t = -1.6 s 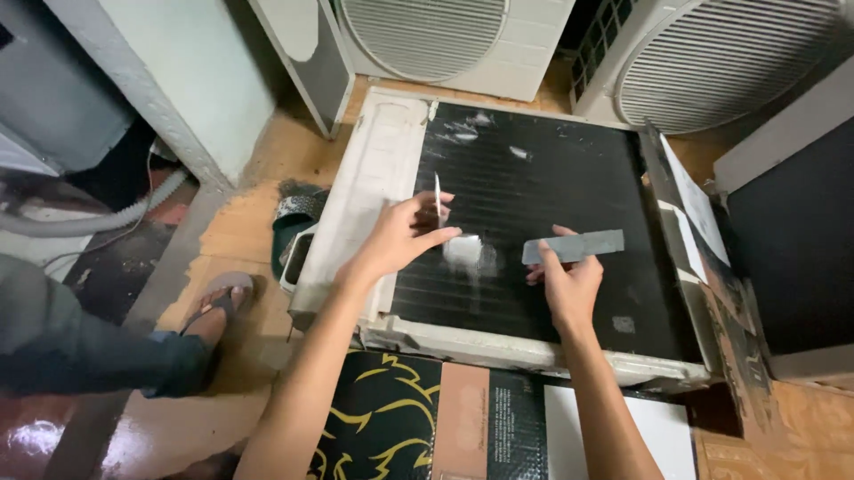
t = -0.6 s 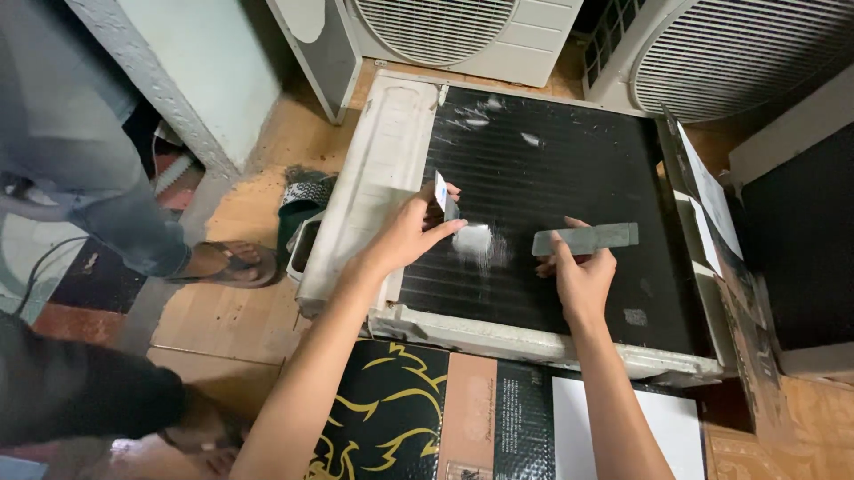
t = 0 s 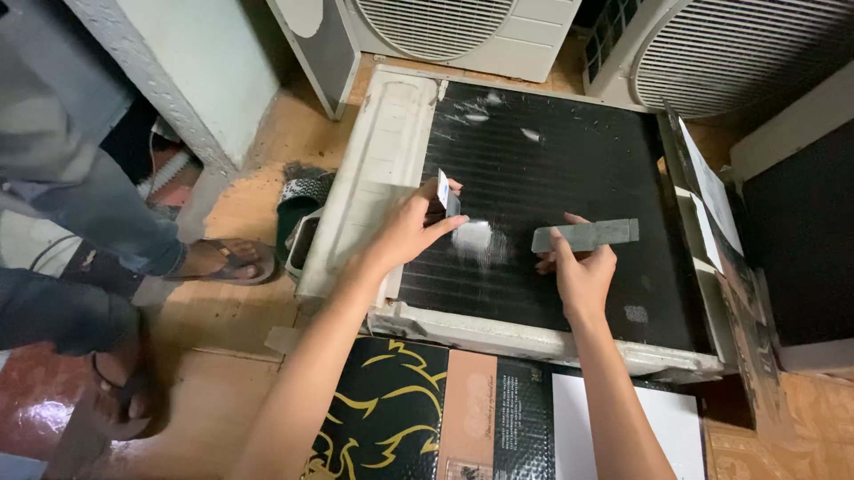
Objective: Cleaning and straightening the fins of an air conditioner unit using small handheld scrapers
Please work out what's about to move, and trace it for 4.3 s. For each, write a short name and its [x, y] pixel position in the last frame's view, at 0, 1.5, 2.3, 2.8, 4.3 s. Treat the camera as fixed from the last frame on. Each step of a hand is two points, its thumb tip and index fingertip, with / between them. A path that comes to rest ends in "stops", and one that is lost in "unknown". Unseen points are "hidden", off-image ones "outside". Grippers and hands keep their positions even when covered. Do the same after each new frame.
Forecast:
plain grey metal scraper: [586, 236] [586, 236] [541, 229] [524, 222] [519, 222]
right hand: [553, 234]/[564, 217] [550, 235]/[561, 216] [515, 233]/[520, 217] [483, 222]/[496, 234] [485, 214]/[507, 226]

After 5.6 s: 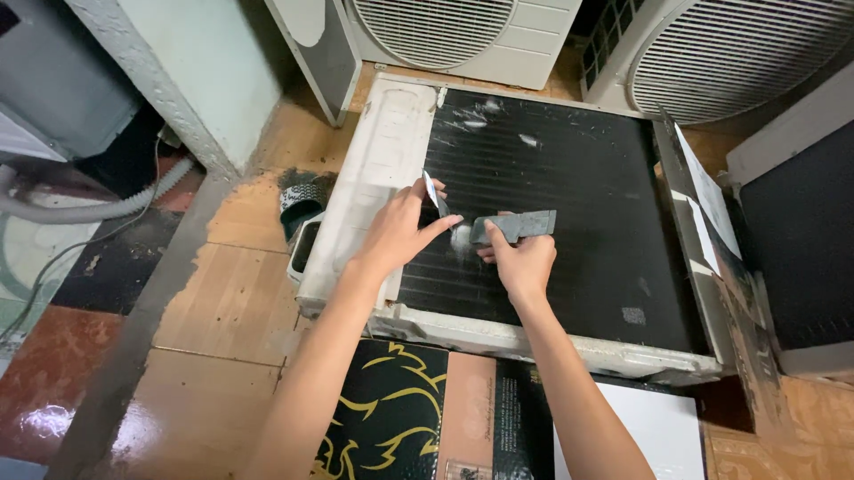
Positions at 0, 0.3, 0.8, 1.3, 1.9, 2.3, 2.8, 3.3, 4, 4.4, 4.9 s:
grey metal scraper with white end: [435, 196] [436, 196] [435, 196] [434, 195] [470, 230] [465, 254] [473, 252] [479, 238] [500, 292] [499, 281] [502, 278]
plain grey metal scraper: [514, 227] [513, 226] [509, 224] [518, 229] [560, 267] [573, 293] [572, 278] [581, 275] [543, 280] [525, 272] [519, 273]
left hand: [456, 219]/[439, 191] [458, 220]/[440, 191] [457, 220]/[438, 194] [456, 221]/[437, 193] [490, 269]/[471, 239] [488, 278]/[485, 280] [502, 270]/[480, 278] [511, 259]/[485, 264] [513, 286]/[515, 250] [481, 290]/[500, 243] [487, 291]/[486, 235]
right hand: [486, 223]/[493, 229] [484, 219]/[490, 239] [478, 219]/[486, 248] [488, 226]/[499, 236] [534, 268]/[532, 261] [553, 295]/[548, 273] [554, 279]/[553, 260] [562, 277]/[559, 260] [548, 286]/[553, 248] [536, 285]/[540, 247] [527, 296]/[536, 241]

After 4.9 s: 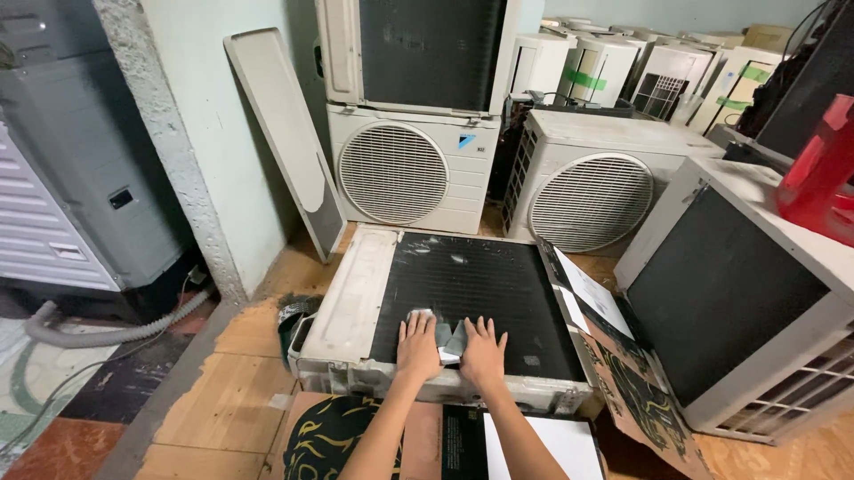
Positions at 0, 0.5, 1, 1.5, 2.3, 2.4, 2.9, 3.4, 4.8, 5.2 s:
right hand: [465, 359]/[467, 319] [465, 357]/[473, 316] [464, 356]/[486, 319] [463, 353]/[484, 321] stops

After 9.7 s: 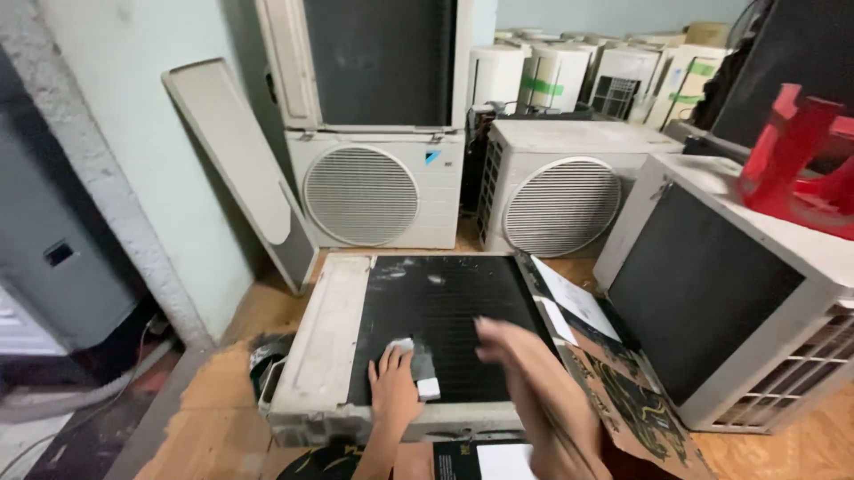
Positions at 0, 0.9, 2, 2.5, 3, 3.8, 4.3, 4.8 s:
right hand: [517, 371]/[489, 334] [467, 378]/[450, 348] [461, 387]/[448, 359] [463, 386]/[448, 360] [458, 384]/[447, 359] stops

